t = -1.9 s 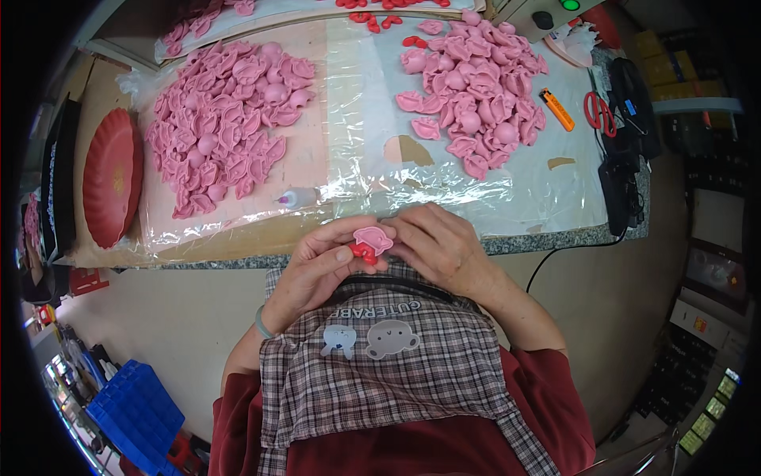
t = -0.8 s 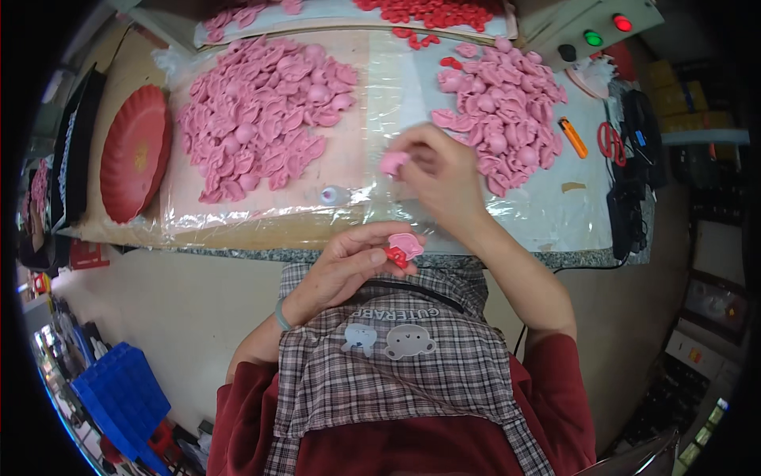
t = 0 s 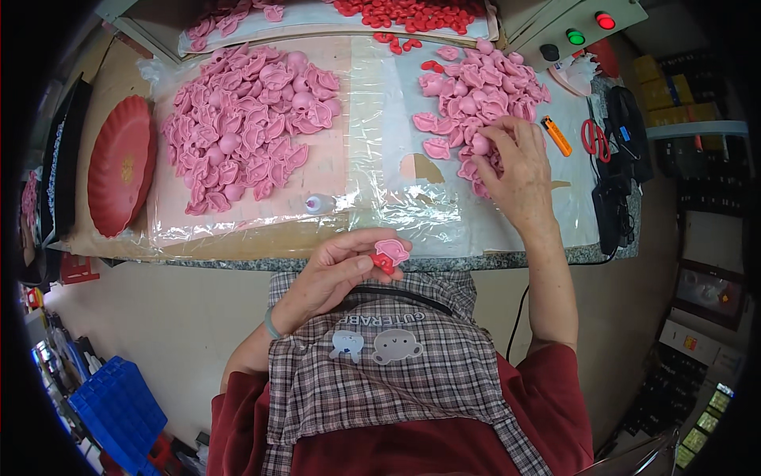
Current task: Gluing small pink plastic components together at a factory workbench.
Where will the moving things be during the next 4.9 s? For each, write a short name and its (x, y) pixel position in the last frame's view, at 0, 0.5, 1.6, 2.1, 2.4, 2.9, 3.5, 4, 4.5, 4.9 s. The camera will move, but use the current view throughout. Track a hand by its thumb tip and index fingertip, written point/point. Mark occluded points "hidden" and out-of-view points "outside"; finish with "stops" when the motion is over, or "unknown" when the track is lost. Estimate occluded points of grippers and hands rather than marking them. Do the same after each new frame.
pink half-shell with red feet: (390, 252) (399, 249) (402, 254) (399, 251) (399, 252) (401, 253) (402, 241) (409, 241) (416, 235) (405, 230)
pink plastic half-shell: hidden (426, 236) (413, 251) (410, 248) (411, 248) (410, 249) (413, 237) (419, 236) (423, 241) (413, 236)
left hand: (370, 257)/(393, 233) (380, 250)/(400, 227) (399, 264)/(402, 238) (398, 264)/(402, 238) (396, 265)/(403, 238) (396, 267)/(401, 235) (387, 235)/(400, 216) (393, 243)/(402, 223) (397, 245)/(398, 231) (392, 242)/(400, 214)
right hand: (486, 158)/(489, 130) (433, 253)/(426, 218) (421, 262)/(410, 231) (419, 256)/(416, 237) (415, 256)/(415, 236) (417, 261)/(414, 234) (405, 252)/(409, 215) (408, 258)/(412, 217) (413, 254)/(426, 221) (412, 245)/(421, 216)

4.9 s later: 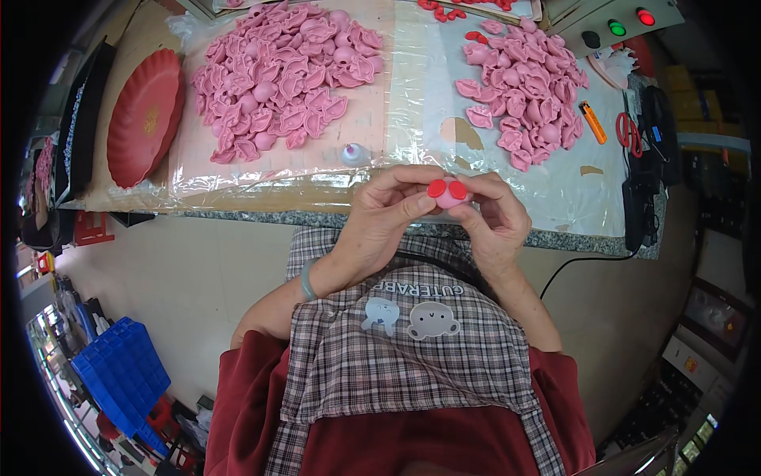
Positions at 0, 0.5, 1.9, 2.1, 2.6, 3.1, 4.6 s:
pink half-shell with red feet: (444, 192) (449, 209) (448, 201) (448, 200) (443, 200) (432, 205) (439, 201)
left hand: (429, 201)/(440, 174) (428, 212)/(443, 192) (423, 201)/(438, 182) (424, 201)/(439, 182) (421, 203)/(434, 183) (412, 208)/(425, 185) (417, 203)/(429, 183)
right hand: (448, 208)/(460, 180) (462, 211)/(461, 196) (462, 204)/(460, 195) (462, 203)/(460, 194) (461, 206)/(460, 194) (444, 215)/(463, 202) (450, 210)/(469, 199)

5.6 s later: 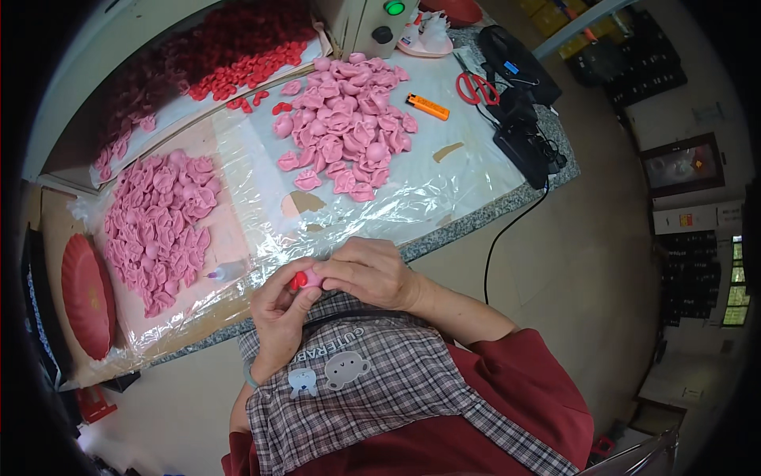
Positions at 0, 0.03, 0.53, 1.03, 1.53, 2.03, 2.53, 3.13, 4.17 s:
pink half-shell with red feet: (304, 278) (303, 278) (304, 282) (309, 284) (279, 301) (279, 300) (288, 302) (294, 290) (308, 280)
pink plastic half-shell: (314, 277) (312, 277) (313, 281) (320, 282) (286, 302) (286, 301) (296, 307) (304, 292) (318, 279)
left hand: (315, 291)/(308, 261) (313, 290)/(306, 260) (313, 293)/(307, 265) (320, 296)/(315, 268) (278, 307)/(287, 285) (274, 306)/(288, 280) (285, 315)/(296, 287) (297, 300)/(297, 272) (312, 292)/(306, 266)
right hand: (327, 283)/(326, 262) (327, 284)/(325, 260) (367, 248)/(358, 216) (373, 246)/(359, 223) (357, 247)/(342, 230) (364, 230)/(344, 220) (344, 261)/(338, 252) (324, 295)/(307, 265) (335, 258)/(320, 238)

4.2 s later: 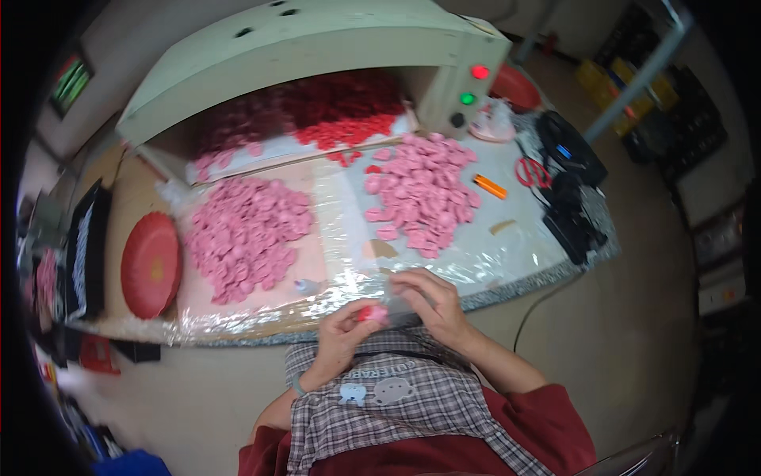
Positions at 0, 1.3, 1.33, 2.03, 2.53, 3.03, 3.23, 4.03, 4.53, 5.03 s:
pink half-shell with red feet: (371, 314) (294, 353) (295, 358) (311, 377) (322, 377) (327, 377) (321, 373) (321, 368) stops
pink plastic half-shell: (379, 315) (301, 352) (302, 356) (317, 376) (327, 375) (334, 375) (327, 372) (327, 367) stops
left hand: (372, 324)/(372, 303) (307, 364)/(300, 341) (305, 366)/(298, 344) (312, 381)/(311, 364) (324, 381)/(320, 365) (332, 382)/(327, 365) (326, 378)/(321, 362) (326, 374)/(321, 355) stops
right hand: (398, 298)/(389, 280) (386, 360)/(378, 359) (387, 360)/(378, 358) (347, 389)/(338, 385) (359, 381)/(353, 379) (434, 360)/(423, 361) (397, 386)/(384, 384) (403, 367)/(375, 346) (401, 359)/(399, 357) (421, 353)/(414, 343)

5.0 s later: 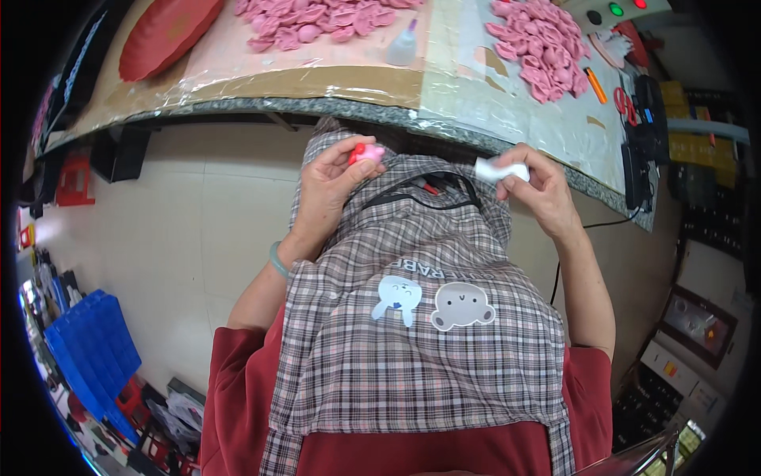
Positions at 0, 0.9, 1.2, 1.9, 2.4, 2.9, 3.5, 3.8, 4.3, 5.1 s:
pink half-shell with red feet: (365, 152) (353, 159) (357, 169) (490, 263) (506, 289) (453, 185) (471, 196) (466, 179) (449, 173) (405, 158)
pink plastic half-shell: (373, 155) (360, 164) (367, 174) (493, 272) (479, 235) (461, 192) (475, 203) (472, 184) (455, 177) (413, 161)
white tissue: (502, 171) hidden hidden hidden hidden hidden (494, 226) (495, 223) (491, 224) (508, 191)
left hand: (372, 160)/(374, 140) (342, 168)/(368, 138) (356, 188)/(373, 145) (489, 284)/(504, 265) (507, 302)/(517, 299) (465, 202)/(477, 185) (474, 208)/(485, 199) (471, 189)/(483, 177) (466, 212)/(472, 204) (414, 171)/(418, 134)
right hand: (506, 186)/(505, 170) (462, 192)/(463, 188) (443, 189)/(443, 186) (440, 205)/(440, 196) (463, 233)/(468, 225) (494, 217)/(495, 205) (481, 225)/(485, 214) (481, 225)/(485, 213) (480, 225)/(485, 215) (504, 199)/(502, 183)

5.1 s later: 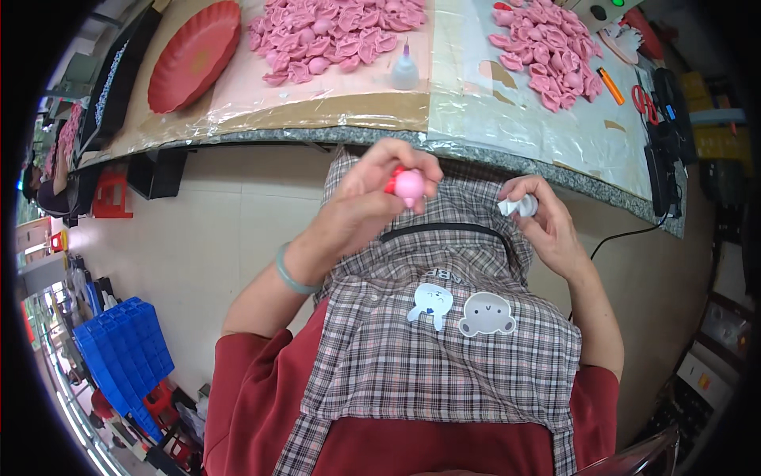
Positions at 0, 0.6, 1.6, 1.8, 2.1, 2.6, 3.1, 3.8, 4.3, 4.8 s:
pink half-shell with red feet: (402, 183) (456, 159) (455, 162) (455, 161) (462, 175) (460, 163) (464, 178) (461, 163) (459, 150) (459, 165)
pink plastic half-shell: (410, 186) (465, 162) (464, 167) (461, 167) (472, 172) (468, 160) (469, 171) (469, 160) (468, 152) (472, 165)
white tissue: (518, 206) (508, 157) (460, 143) (463, 143) (463, 147) (497, 145) (483, 156) (491, 144) (511, 173) (500, 183)
left hand: (411, 195)/(414, 159) (464, 172)/(467, 147) (471, 173)/(459, 155) (469, 172)/(458, 156) (469, 187)/(463, 158) (471, 183)/(467, 146) (474, 188)/(464, 157) (471, 182)/(469, 149) (468, 170)/(469, 138) (466, 182)/(471, 151)
right hand: (515, 214)/(511, 198) (514, 160)/(512, 149) (480, 163)/(477, 149) (480, 162)/(477, 150) (480, 149)/(475, 140) (510, 146)/(504, 134) (474, 162)/(477, 157) (498, 145)/(492, 136) (492, 162)/(493, 155) (484, 172)/(487, 161)

